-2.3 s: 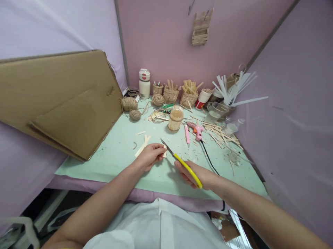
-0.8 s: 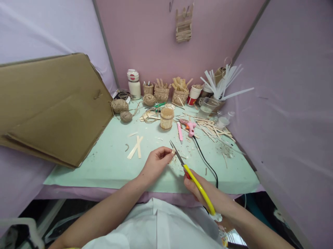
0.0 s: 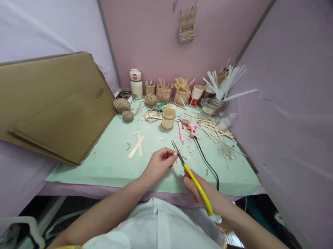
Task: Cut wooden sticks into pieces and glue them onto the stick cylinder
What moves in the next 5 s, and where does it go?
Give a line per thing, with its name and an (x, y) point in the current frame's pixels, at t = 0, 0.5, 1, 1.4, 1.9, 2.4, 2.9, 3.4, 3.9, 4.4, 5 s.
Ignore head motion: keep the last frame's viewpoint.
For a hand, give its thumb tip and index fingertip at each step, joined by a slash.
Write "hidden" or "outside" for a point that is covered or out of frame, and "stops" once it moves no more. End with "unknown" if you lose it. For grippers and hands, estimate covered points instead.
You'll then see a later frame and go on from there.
yellow and red handled scissors: (187, 168) (188, 168) (189, 170) (190, 172) (191, 173) (192, 176) (193, 178) (204, 154) (200, 151) (190, 172) (188, 173)
short flat wooden stick pieces: (175, 156) (176, 157) (176, 159) (176, 161) (175, 163) (175, 162) (176, 164) (179, 166) (179, 171) (177, 160) (177, 160)
left hand: (178, 155)/(177, 158) (180, 156)/(178, 158) (180, 158)/(179, 159) (179, 160)/(179, 161) (179, 161)/(178, 163) (179, 161)/(177, 165) (179, 164)/(178, 167) (181, 166)/(180, 168) (184, 167)/(184, 169) (180, 159)/(179, 159) (181, 161)/(178, 161)
right hand: (182, 177)/(188, 186) (185, 177)/(191, 189) (188, 177)/(191, 191) (189, 179)/(195, 193) (189, 185)/(197, 196) (190, 189)/(198, 196) (193, 189)/(200, 199) (187, 169)/(194, 168) (182, 160)/(190, 160) (187, 182)/(190, 189) (183, 183)/(188, 191)

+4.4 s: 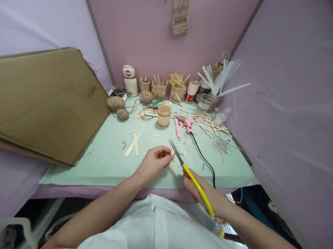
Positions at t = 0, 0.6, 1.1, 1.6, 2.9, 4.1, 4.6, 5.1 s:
yellow and red handled scissors: (186, 168) (184, 169) (183, 168) (183, 169) (187, 174) (190, 180) (196, 165) (201, 151)
short flat wooden stick pieces: (172, 156) (172, 157) (173, 157) (173, 158) (172, 161) (171, 163) (173, 163) (178, 167)
left hand: (175, 156)/(174, 156) (176, 157)/(174, 158) (177, 156)/(174, 158) (177, 156)/(174, 158) (176, 161)/(175, 162) (173, 163)/(174, 166) (174, 163)/(174, 165) (180, 163)/(181, 168)
right hand: (182, 177)/(186, 185) (178, 179)/(184, 187) (178, 178)/(183, 186) (179, 179)/(184, 187) (185, 182)/(189, 194) (190, 189)/(196, 200) (190, 176)/(196, 183) (180, 161)/(189, 161)

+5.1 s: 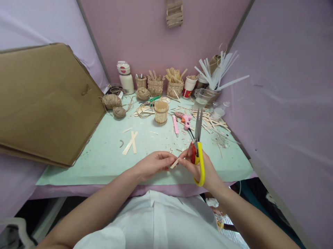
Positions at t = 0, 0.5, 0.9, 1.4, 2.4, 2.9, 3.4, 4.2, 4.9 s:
yellow and red handled scissors: (198, 147) (188, 159) (182, 166) (181, 165) (180, 165) (180, 166) (182, 167) (183, 168) (185, 169)
short flat wooden stick pieces: (175, 163) (170, 156) (170, 155) (170, 154) (170, 153) (170, 154) (169, 154) (169, 158) (168, 159)
left hand: (177, 159)/(179, 164) (172, 152)/(171, 153) (172, 151)/(171, 152) (172, 149)/(171, 151) (172, 148)/(171, 151) (172, 151)/(170, 152) (172, 152)/(171, 153) (171, 154)/(171, 155) (172, 155)/(171, 158)
right hand: (177, 158)/(186, 157) (183, 168)/(188, 175) (177, 175)/(181, 183) (174, 176)/(179, 181) (173, 175)/(179, 182) (175, 174)/(181, 184) (177, 176)/(183, 186) (181, 176)/(185, 188) (182, 181)/(188, 188)

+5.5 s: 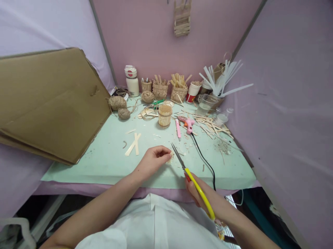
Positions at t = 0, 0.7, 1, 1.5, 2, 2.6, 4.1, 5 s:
yellow and red handled scissors: (187, 171) (181, 165) (181, 166) (181, 166) (181, 167) (182, 168) (185, 171) (185, 171)
right hand: (185, 179)/(187, 191) (178, 175)/(180, 182) (177, 175)/(179, 181) (179, 176)/(181, 182) (179, 177)/(179, 182) (180, 180)/(183, 187) (187, 174)/(190, 198) (186, 177)/(185, 193)

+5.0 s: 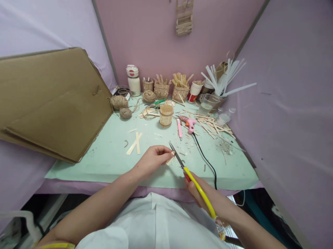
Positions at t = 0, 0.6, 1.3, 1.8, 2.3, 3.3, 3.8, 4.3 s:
right hand: (187, 177)/(187, 192) (189, 173)/(188, 191) (191, 179)/(190, 194) (189, 182)/(190, 194) (189, 180)/(193, 196) unknown

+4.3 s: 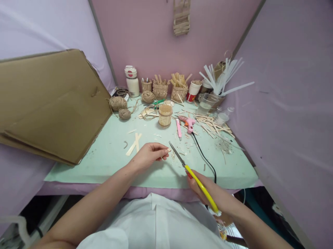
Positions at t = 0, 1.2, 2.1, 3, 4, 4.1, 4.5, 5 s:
yellow and red handled scissors: (188, 169) (187, 155) (203, 139) (187, 165) (187, 167) (187, 168) (189, 171) (190, 174)
short flat wooden stick pieces: (168, 151) (167, 143) (179, 159) (172, 154) (172, 156) stops
left hand: (170, 151)/(170, 152) (171, 141)/(169, 142) (182, 155)/(184, 160) (178, 149)/(176, 152) (178, 152)/(175, 155) (178, 153)/(175, 155) (177, 155)/(175, 158) (174, 158)/(173, 159)
right hand: (189, 174)/(191, 187) (183, 162)/(185, 170) (182, 154)/(191, 151) (182, 176)/(184, 179) (184, 176)/(189, 185) (185, 176)/(189, 185) (188, 179)/(193, 191) (190, 182)/(198, 193)

